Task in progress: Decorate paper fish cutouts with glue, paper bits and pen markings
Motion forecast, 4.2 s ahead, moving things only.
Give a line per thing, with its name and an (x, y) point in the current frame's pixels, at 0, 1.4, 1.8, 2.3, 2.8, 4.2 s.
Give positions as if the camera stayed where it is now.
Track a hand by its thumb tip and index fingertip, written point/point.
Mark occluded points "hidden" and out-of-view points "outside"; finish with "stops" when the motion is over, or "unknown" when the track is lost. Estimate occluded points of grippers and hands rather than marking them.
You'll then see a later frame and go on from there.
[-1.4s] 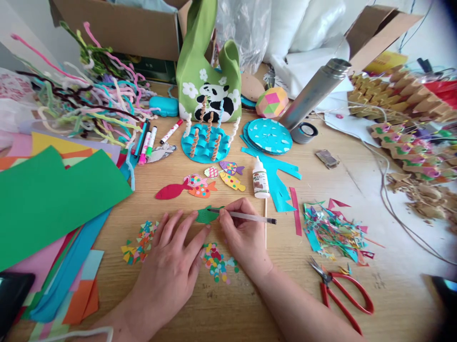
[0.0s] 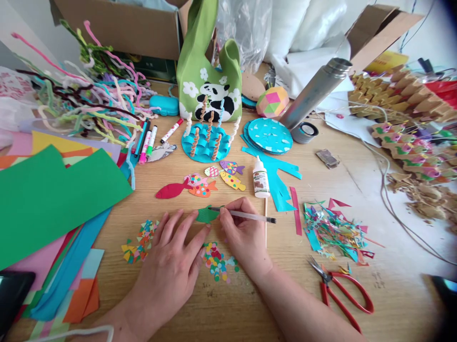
right hand: (219, 209)/(226, 216) (223, 211)/(229, 219) (221, 218)/(227, 224) (220, 219)/(227, 225) (223, 218)/(231, 224) (219, 208)/(225, 216)

